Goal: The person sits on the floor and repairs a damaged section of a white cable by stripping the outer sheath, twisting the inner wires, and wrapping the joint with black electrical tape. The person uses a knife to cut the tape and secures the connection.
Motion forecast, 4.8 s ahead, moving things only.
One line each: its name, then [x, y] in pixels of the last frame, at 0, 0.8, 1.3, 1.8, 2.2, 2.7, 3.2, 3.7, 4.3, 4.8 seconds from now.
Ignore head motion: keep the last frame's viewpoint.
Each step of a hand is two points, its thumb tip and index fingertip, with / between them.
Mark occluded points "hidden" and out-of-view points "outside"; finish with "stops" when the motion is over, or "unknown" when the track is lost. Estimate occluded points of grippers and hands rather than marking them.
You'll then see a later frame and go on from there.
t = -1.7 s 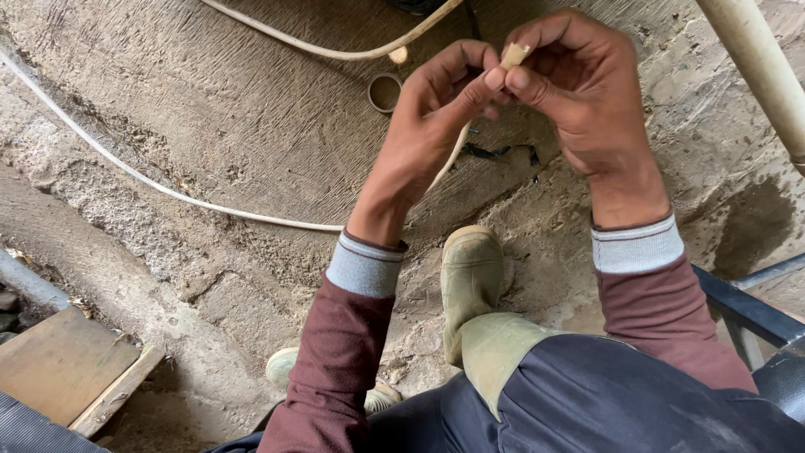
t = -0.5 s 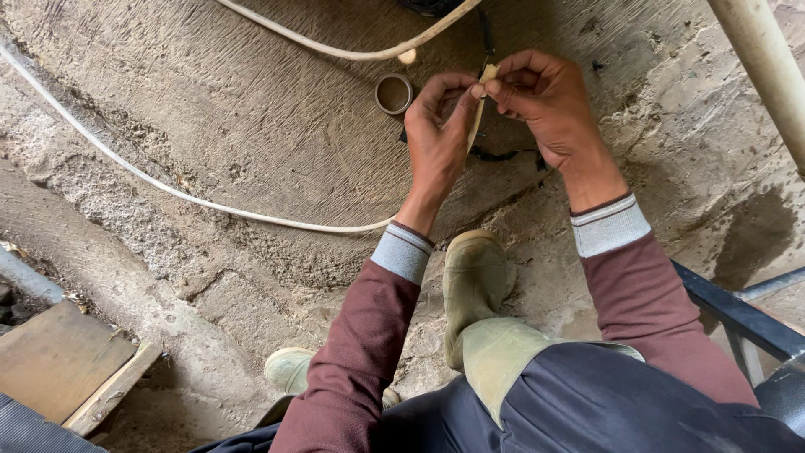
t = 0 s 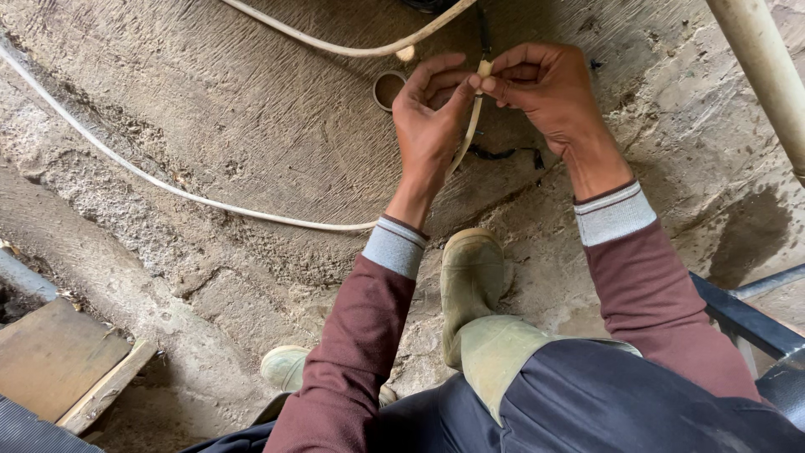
left hand: [476, 81]/[463, 60] [478, 73]/[477, 54] [486, 72]/[487, 55] [483, 76]/[502, 62] [480, 57]/[506, 53] [491, 60]/[484, 43] [491, 69]/[491, 50] [491, 77]/[485, 56] [494, 74]/[474, 99] [480, 80]/[479, 95]
right hand: [485, 82]/[491, 68] [484, 78]/[493, 66] [491, 76]/[493, 72] [498, 87]/[494, 86] [475, 109]/[463, 107] [478, 104]/[468, 115] [478, 107]/[466, 123] [480, 108]/[468, 125] [475, 112]/[478, 133] [516, 86]/[498, 89]

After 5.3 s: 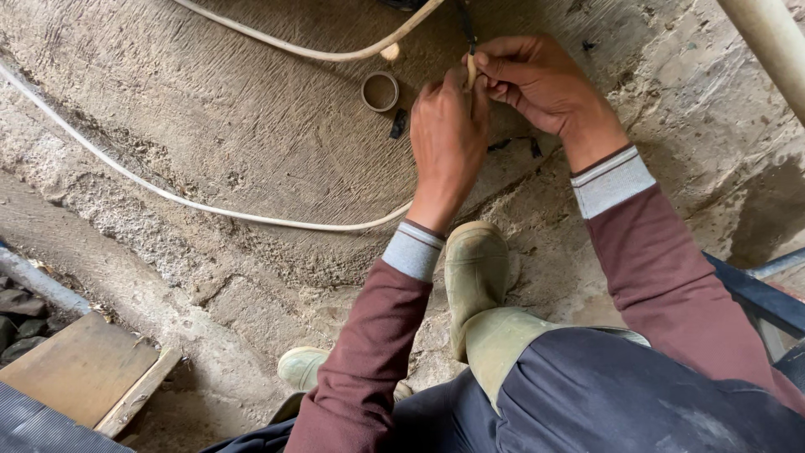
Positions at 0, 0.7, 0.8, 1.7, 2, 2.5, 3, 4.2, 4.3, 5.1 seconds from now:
white electrical cable: [299, 225] [292, 229] [292, 228] [290, 225] [290, 223] [285, 223] [289, 221] [290, 215] [290, 217] [284, 220]
left hand: [477, 82]/[470, 86] [462, 80]/[462, 101] [464, 82]/[465, 97] [478, 80]/[458, 83] [463, 73]/[458, 88] [464, 79]/[462, 74] [478, 79]/[466, 64] [478, 112]/[480, 127] [480, 110]/[480, 130] [466, 109]/[465, 101]
right hand: [482, 60]/[473, 57] [463, 68]/[454, 63] [461, 66]/[456, 63] [467, 54]/[471, 51] [467, 55]/[472, 52] [467, 52]/[469, 49] [478, 70]/[469, 56] [486, 81]/[476, 61] [480, 81]/[475, 61] [466, 78]/[477, 65]

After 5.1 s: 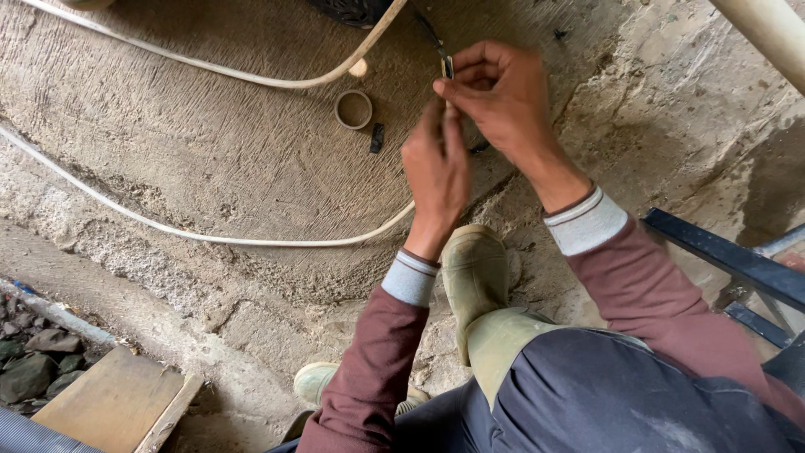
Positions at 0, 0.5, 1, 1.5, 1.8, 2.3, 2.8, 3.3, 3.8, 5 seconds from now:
small cream cable sheath piece: [448, 70] [478, 60] [511, 48] [524, 59] [541, 59] [543, 60] [532, 64] [529, 75] [531, 72] [515, 73]
white electrical cable: [283, 243] [356, 216] [445, 155] [476, 166] [495, 157] [496, 142] [478, 156] [469, 163] [473, 164] [457, 170]
left hand: [447, 113]/[448, 105] [456, 56]/[450, 63] [464, 55]/[461, 67] [458, 73]/[462, 71] [463, 75]/[467, 71] [467, 83]/[479, 68] [457, 81]/[463, 77] [460, 83]/[461, 79] [455, 97]/[465, 94] [458, 72]/[465, 71]
right hand: [440, 84]/[450, 69] [454, 94]/[458, 76] [466, 88]/[462, 82] [472, 88]/[476, 84] [486, 94]/[500, 84] [480, 98]/[488, 83] [476, 100]/[488, 87] [477, 112]/[484, 103] [482, 108]/[482, 102] [483, 97]/[474, 93]

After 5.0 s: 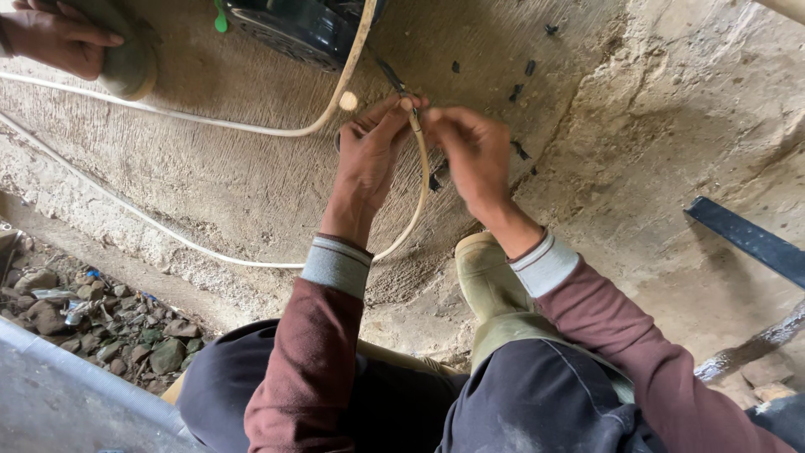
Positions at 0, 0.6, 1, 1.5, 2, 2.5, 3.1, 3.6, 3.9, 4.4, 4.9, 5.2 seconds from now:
roll of black electrical tape: [345, 140] [345, 140] [391, 142] [428, 151] [429, 141] [424, 146] [434, 153] [436, 140] [439, 141] [435, 149] stops
left hand: [402, 105]/[413, 98] [354, 158]/[343, 144] [394, 175]/[392, 164] [408, 197]/[416, 179] [423, 178]/[410, 127] [423, 184]/[415, 125] [429, 192]/[418, 131] [432, 182]/[428, 145] [422, 176]/[416, 160] [415, 180]/[414, 172] [415, 177]/[412, 169] [421, 175]/[410, 164]
right hand: [435, 119]/[427, 117] [471, 99]/[466, 87] [432, 138]/[424, 108] [420, 144]/[408, 130] [432, 129]/[424, 131] [433, 128]/[427, 124] [431, 123]/[423, 123] [437, 132]/[425, 158] stops

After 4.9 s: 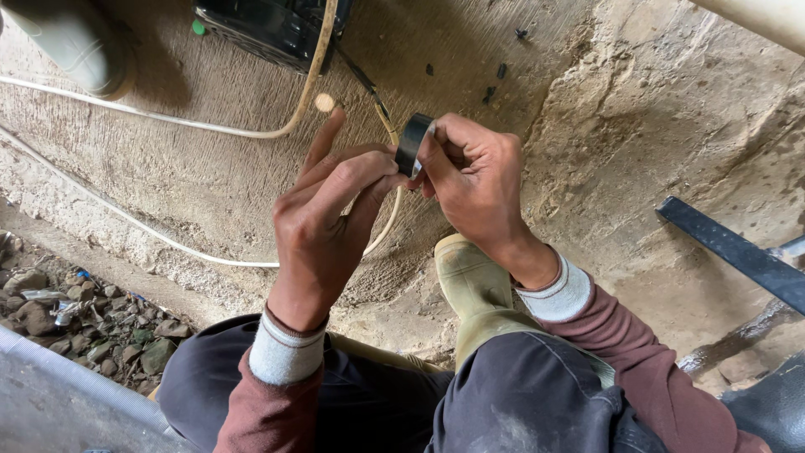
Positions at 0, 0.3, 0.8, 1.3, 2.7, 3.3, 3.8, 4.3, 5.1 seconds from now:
roll of black electrical tape: [414, 145] [416, 144] [415, 145] [416, 147] [420, 152] [425, 141] [421, 143] [434, 146] [448, 165]
left hand: [397, 173]/[393, 166] [403, 171]/[391, 160] [402, 171]/[394, 168] [403, 176]/[397, 172] [389, 167]/[386, 164] [403, 168]/[398, 155] [400, 164]/[397, 162] [413, 176]/[394, 171] [424, 192]/[406, 188]
right hand: [417, 134]/[413, 158] [419, 134]/[413, 157] [418, 135]/[418, 157] [419, 137]/[424, 164] [428, 136]/[432, 160] [432, 130]/[431, 159] [431, 131]/[433, 168] [448, 128]/[469, 171] [463, 145]/[487, 170]

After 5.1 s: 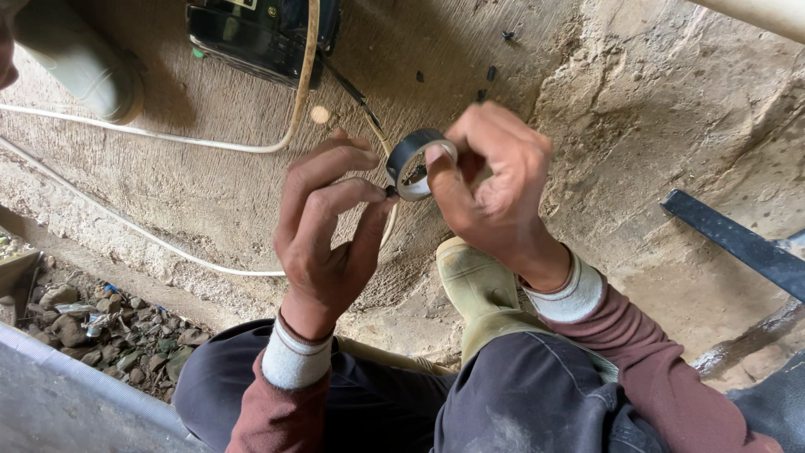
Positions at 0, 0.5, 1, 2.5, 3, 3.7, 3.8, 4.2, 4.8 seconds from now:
white electrical cable: [265, 273] [265, 273] [265, 273] [265, 273] [277, 293] [286, 289] [285, 289] [290, 288] [294, 289]
roll of black electrical tape: [421, 164] [419, 188] [420, 179] [397, 129] [402, 118] [395, 123] [393, 123] [390, 124] [398, 112]
left hand: [399, 192]/[379, 189] [379, 198]/[363, 192] [366, 184]/[359, 184] [361, 146]/[355, 146] [356, 136]/[364, 119] [359, 146]/[366, 137] [358, 145]/[365, 138] [360, 143]/[367, 138] [359, 138]/[367, 130]
right hand: [436, 143]/[462, 166] [424, 238]/[402, 142] [424, 216]/[415, 140] [385, 131]/[387, 125] [383, 125]/[384, 121] [375, 130]/[379, 127] [373, 131]/[378, 126] [371, 132]/[373, 126] [379, 126]/[380, 117]

